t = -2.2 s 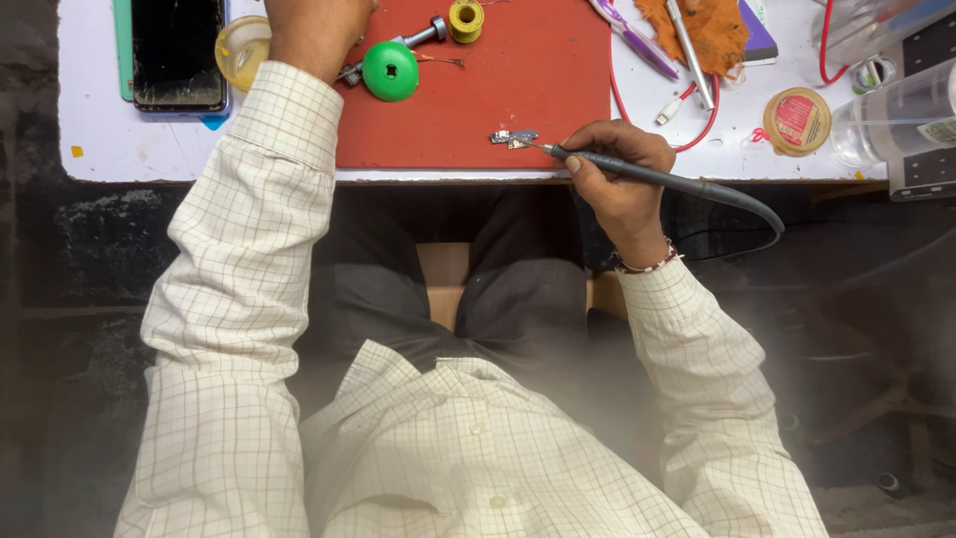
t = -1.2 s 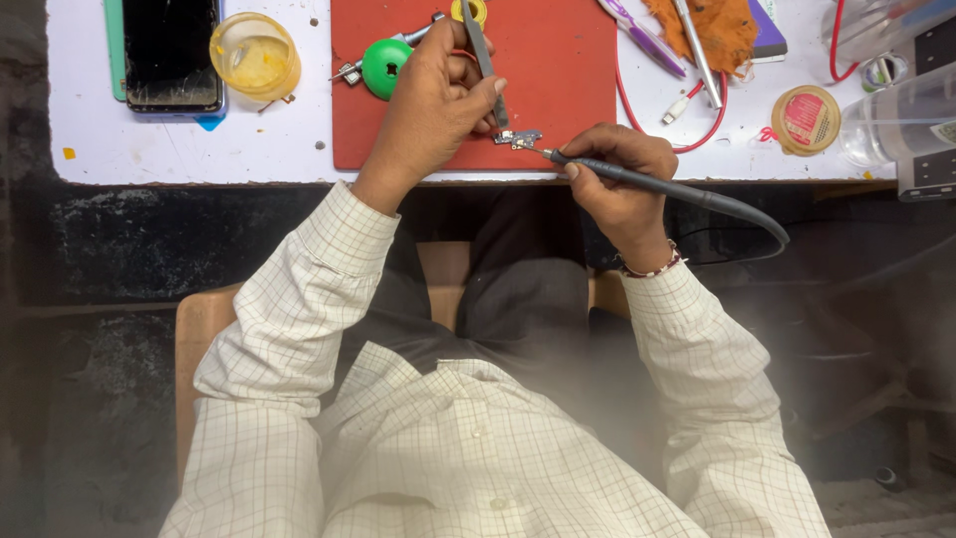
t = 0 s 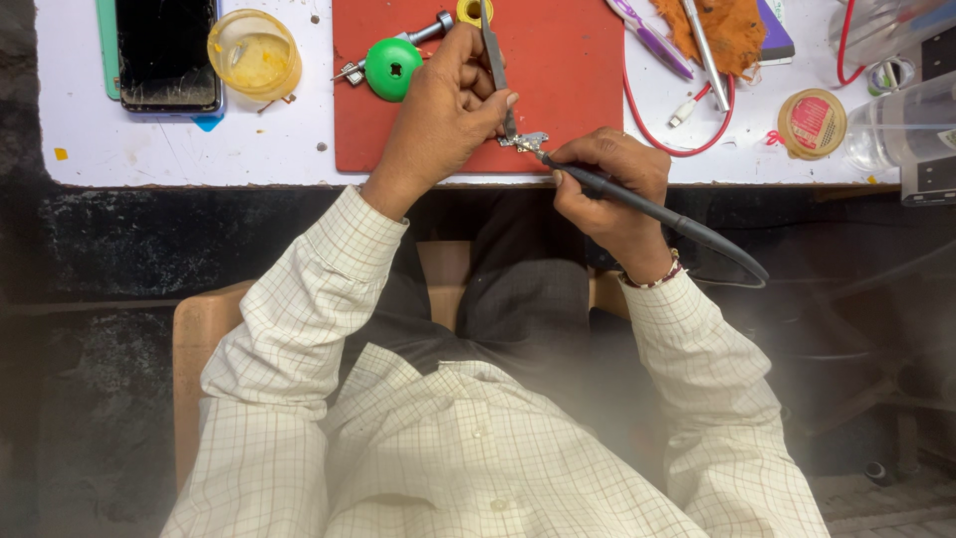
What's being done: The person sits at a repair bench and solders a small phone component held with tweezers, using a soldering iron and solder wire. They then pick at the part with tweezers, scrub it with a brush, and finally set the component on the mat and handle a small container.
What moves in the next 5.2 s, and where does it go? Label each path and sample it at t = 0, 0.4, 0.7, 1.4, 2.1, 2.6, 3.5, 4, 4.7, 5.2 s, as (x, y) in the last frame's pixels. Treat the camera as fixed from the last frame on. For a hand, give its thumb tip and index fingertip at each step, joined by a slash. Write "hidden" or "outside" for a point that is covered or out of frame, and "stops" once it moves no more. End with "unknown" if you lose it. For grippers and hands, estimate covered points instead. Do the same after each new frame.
dark grey soldering iron: (615, 191) (615, 192) (615, 191) (615, 189) (616, 186) (619, 185) (615, 187) (614, 187) (639, 172) (696, 129)
right hand: (565, 171)/(563, 156) (563, 170)/(559, 154) (564, 170)/(559, 154) (562, 170)/(559, 153) (562, 169)/(560, 152) (564, 168)/(559, 152) (562, 170)/(557, 151) (561, 168)/(557, 149) (601, 131)/(600, 113) (673, 116)/(651, 118)

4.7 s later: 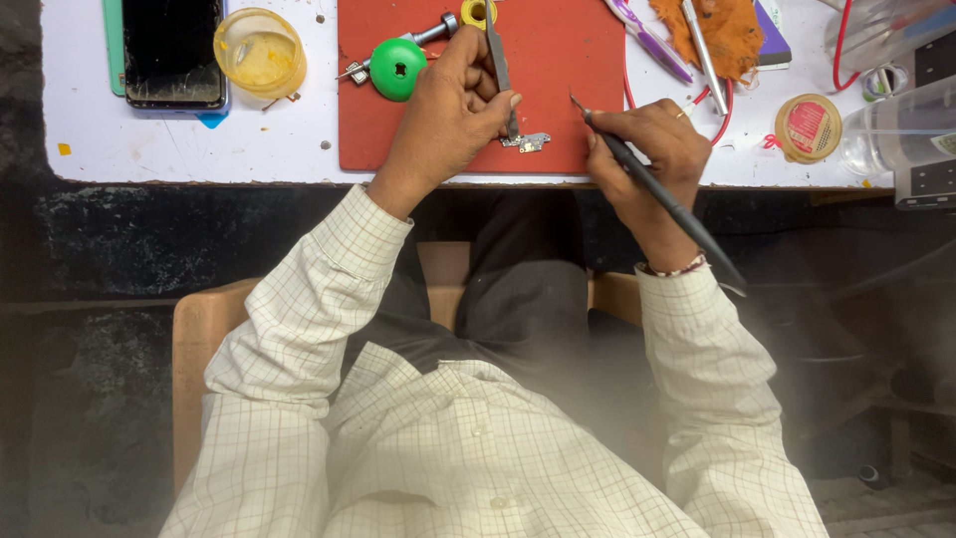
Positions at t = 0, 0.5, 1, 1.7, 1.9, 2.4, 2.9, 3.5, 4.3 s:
dark grey soldering iron: (639, 173) (694, 132) (649, 177) (612, 199) (612, 198) (612, 195) (613, 194) (618, 192) (908, 281)
metal tweezers: (499, 63) (497, 62) (500, 63) (500, 64) (501, 63) (500, 62) (500, 61) (499, 61) (471, 65)
left hand: (516, 93)/(500, 67) (514, 92)/(498, 67) (516, 92)/(500, 66) (517, 92)/(501, 67) (517, 92)/(501, 69) (516, 93)/(500, 70) (516, 92)/(499, 69) (517, 91)/(501, 67) (493, 90)/(479, 59)
right hand: (601, 133)/(601, 115) (672, 119)/(651, 121) (587, 159)/(587, 146) (560, 174)/(557, 154) (559, 172)/(556, 153) (560, 172)/(557, 153) (561, 172)/(557, 152) (563, 169)/(559, 152) (890, 258)/(900, 249)

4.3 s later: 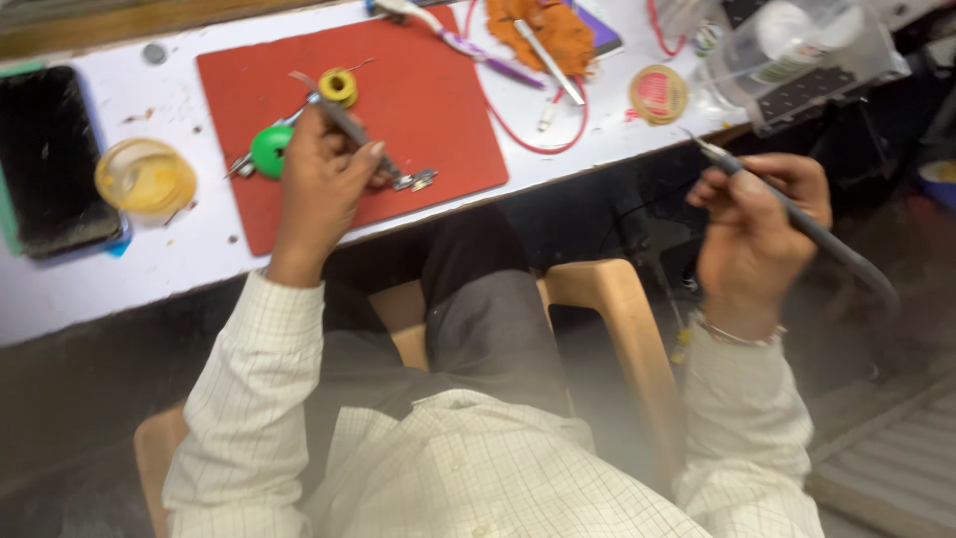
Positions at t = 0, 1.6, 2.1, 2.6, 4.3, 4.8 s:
metal tweezers: (350, 129) (328, 130) (343, 118) (293, 105) (225, 194) (332, 165)
left hand: (377, 143)/(355, 121) (355, 148)/(334, 124) (370, 134)/(349, 110) (299, 105)/(285, 108) (246, 196)/(239, 193) (367, 166)/(341, 160)

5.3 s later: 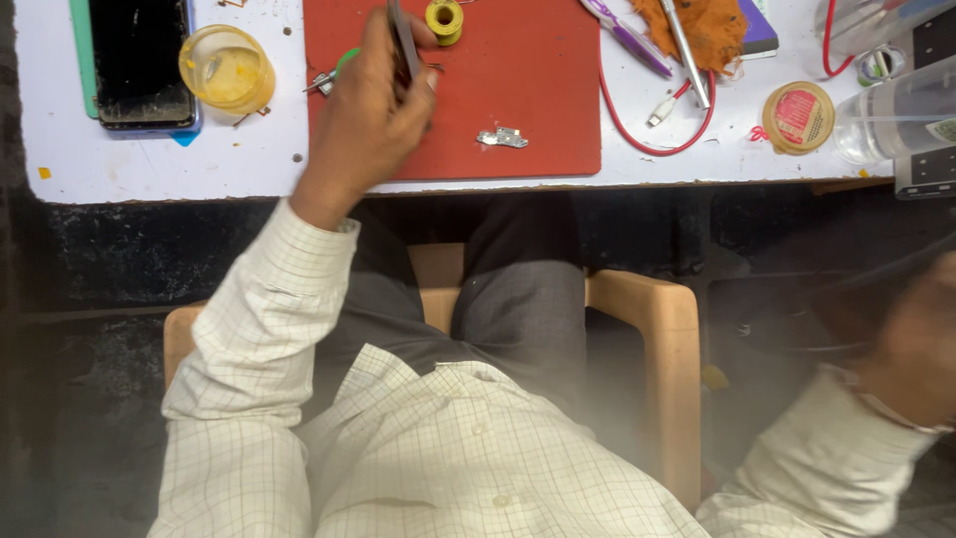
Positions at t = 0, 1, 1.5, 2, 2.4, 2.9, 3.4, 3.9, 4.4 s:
dark grey soldering iron: hidden (669, 240) (666, 239) (664, 244) (667, 244) (659, 230) (653, 211) (630, 177) (625, 180)
metal tweezers: (405, 40) (463, 92) (494, 109) (473, 141) (439, 127) (443, 146) (433, 149) (440, 170) (442, 167)
left hand: (429, 75)/(414, 42) (453, 100)/(466, 85) (482, 134)/(508, 114) (505, 146)/(466, 141) (450, 138)/(463, 101) (451, 154)/(457, 135) (435, 155)/(432, 137) (448, 176)/(442, 155) (450, 174)/(441, 156)
right hand: outside (686, 230)/(646, 212) (678, 229)/(640, 213) (675, 232)/(639, 216) (674, 232)/(640, 216) (653, 215)/(627, 194) (637, 192)/(614, 173) (608, 160)/(588, 142) (598, 166)/(581, 149)

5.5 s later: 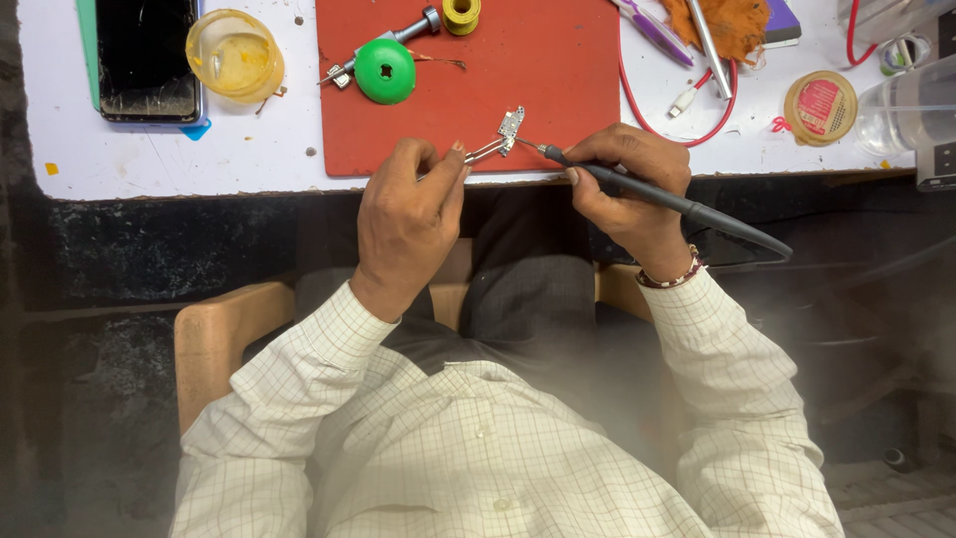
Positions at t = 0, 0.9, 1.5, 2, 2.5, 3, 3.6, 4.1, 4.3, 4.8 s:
dark grey soldering iron: (624, 181) (624, 181) (621, 182) (620, 181) (619, 181) (620, 178) (629, 170) (637, 165) (633, 172) (635, 175)
metal tweezers: (460, 163) (460, 163) (461, 163) (462, 162) (462, 161) (462, 162) (463, 161) (453, 156) (448, 145) (450, 139)
left hand: (463, 169)/(457, 154) (463, 166)/(457, 156) (463, 166)/(457, 157) (463, 166)/(457, 156) (463, 168)/(457, 156) (463, 167)/(457, 157) (463, 167)/(457, 156) (461, 164)/(453, 152) (456, 151)/(449, 139) (457, 143)/(451, 131)
right hand: (573, 169)/(576, 152) (574, 169)/(575, 152) (572, 168)/(573, 151) (570, 168)/(571, 151) (569, 168)/(570, 151) (570, 167)/(570, 151) (581, 156)/(586, 142) (591, 153)/(592, 142) (590, 158)/(592, 147) (590, 163)/(591, 152)

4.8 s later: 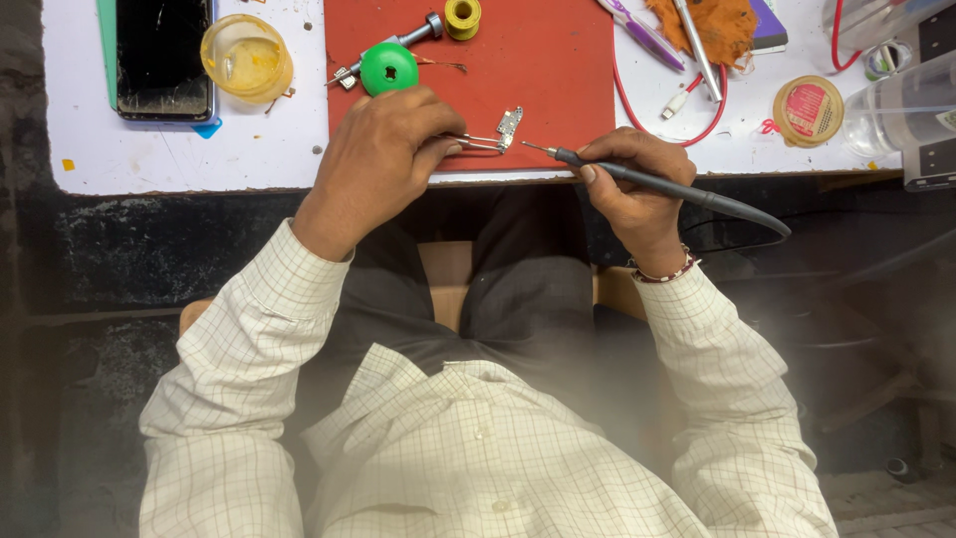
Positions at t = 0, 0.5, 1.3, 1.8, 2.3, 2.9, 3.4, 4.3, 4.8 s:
dark grey soldering iron: (630, 175) (630, 176) (625, 178) (615, 201) (608, 207) (607, 207) (608, 207) (599, 212) (598, 212)
right hand: (586, 163)/(588, 153) (585, 163)/(586, 154) (580, 169)/(583, 155) (567, 182)/(570, 167) (561, 185)/(562, 172) (559, 185)/(562, 170) (562, 183)/(564, 171) (555, 187)/(557, 173) (554, 185)/(557, 171)

